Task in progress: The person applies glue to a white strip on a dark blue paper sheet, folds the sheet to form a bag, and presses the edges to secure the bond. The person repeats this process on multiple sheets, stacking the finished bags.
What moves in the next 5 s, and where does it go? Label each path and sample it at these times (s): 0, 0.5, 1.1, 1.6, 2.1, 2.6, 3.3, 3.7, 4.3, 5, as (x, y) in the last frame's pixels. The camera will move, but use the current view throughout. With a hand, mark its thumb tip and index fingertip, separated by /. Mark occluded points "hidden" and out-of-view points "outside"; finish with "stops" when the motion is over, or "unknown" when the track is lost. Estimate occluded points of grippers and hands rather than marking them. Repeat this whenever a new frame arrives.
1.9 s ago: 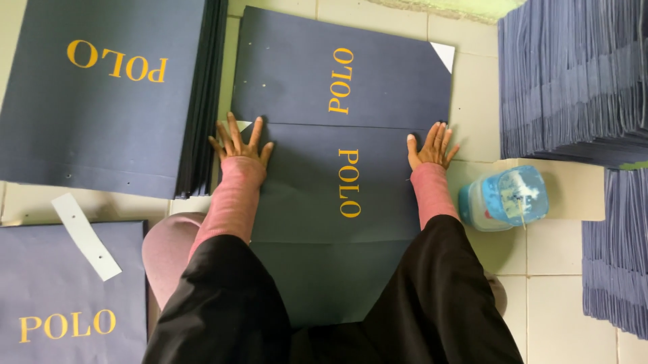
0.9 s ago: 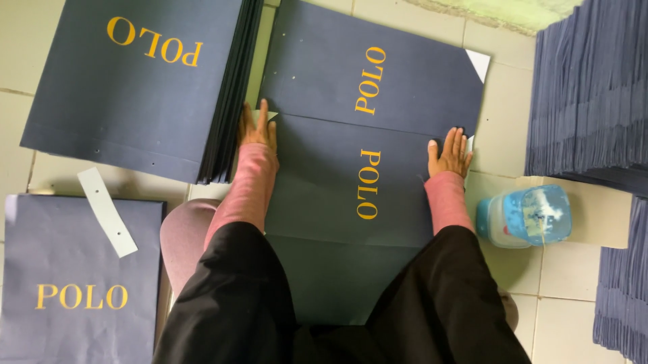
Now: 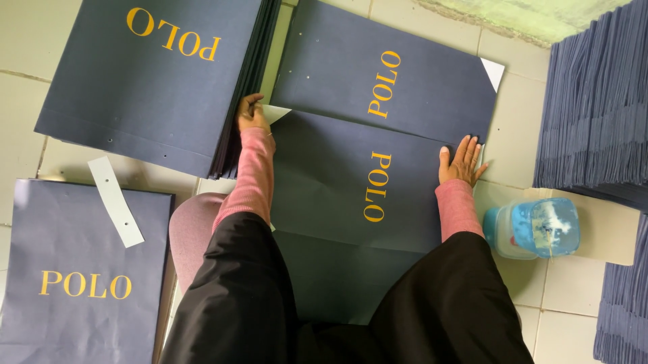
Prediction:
dark blue POLO paper bag sheet: (356, 212) (367, 216) (358, 222) (374, 208) (384, 106) (389, 110) (396, 107) (397, 110) (391, 113) (392, 117)
left hand: (256, 104)/(262, 95) (285, 112)/(273, 96) (290, 116)/(287, 99) (278, 216)/(276, 174) (284, 110)/(273, 88) (282, 100)/(274, 88) (272, 101)/(262, 79) (346, 193)/(346, 167) (355, 179)/(349, 155) (285, 132)/(272, 118)
right hand: (444, 148)/(467, 137) (340, 138)/(347, 115) (442, 161)/(455, 147) (485, 261)/(491, 247) (481, 166)/(488, 156) (488, 156)/(491, 157) (381, 146)/(385, 123) (390, 130)/(387, 120) (364, 163)/(359, 144) (355, 163)/(343, 152)

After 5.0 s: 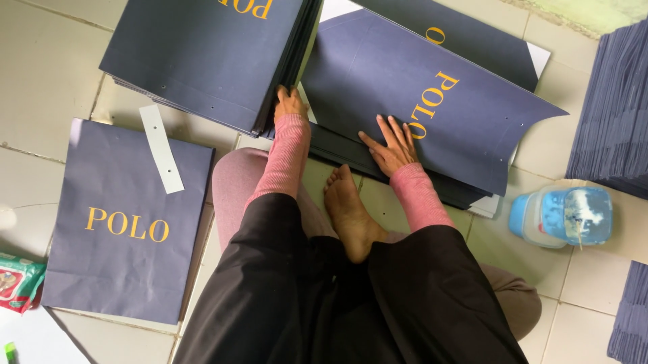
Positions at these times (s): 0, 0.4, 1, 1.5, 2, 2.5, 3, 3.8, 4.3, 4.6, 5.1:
dark blue POLO paper bag sheet: (413, 105) (413, 104) (410, 103) (411, 101) (404, 100) (407, 105) (407, 104) (396, 139) (398, 142) (404, 140) (405, 146)
left hand: (303, 113)/(292, 98) (301, 109)/(299, 83) (348, 129)/(341, 99) (346, 129)/(341, 100) (371, 139)/(359, 106) (349, 133)/(342, 103) (346, 133)/(339, 104) (324, 173)/(326, 146) (357, 155)/(358, 134) (385, 124)/(390, 95) (384, 117)/(386, 94)
right hand: (370, 149)/(360, 136) (370, 148)/(359, 136) (369, 149)/(357, 134) (401, 158)/(394, 141) (395, 157)/(398, 134) (464, 179)/(484, 166) (347, 137)/(353, 113) (371, 188)/(370, 187) (406, 106)/(405, 100) (403, 91)/(405, 88) (405, 94)/(415, 84)

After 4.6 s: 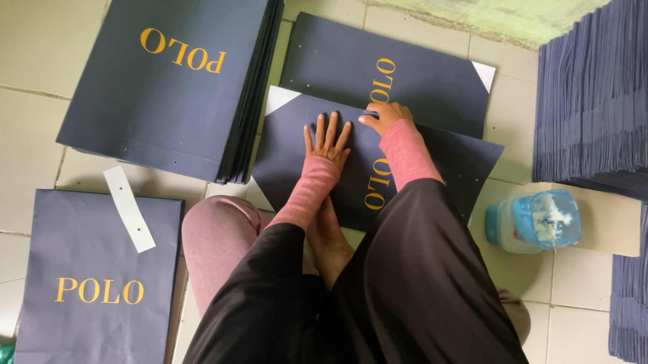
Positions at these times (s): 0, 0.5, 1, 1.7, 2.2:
left hand: (348, 152)/(349, 124) (347, 144)/(346, 122) (309, 120)/(301, 97) (326, 133)/(322, 109) (289, 121)/(274, 101)
right hand: (361, 117)/(364, 114) (364, 120)/(372, 109) (454, 136)/(461, 128) (372, 144)/(378, 124) (454, 159)/(470, 148)

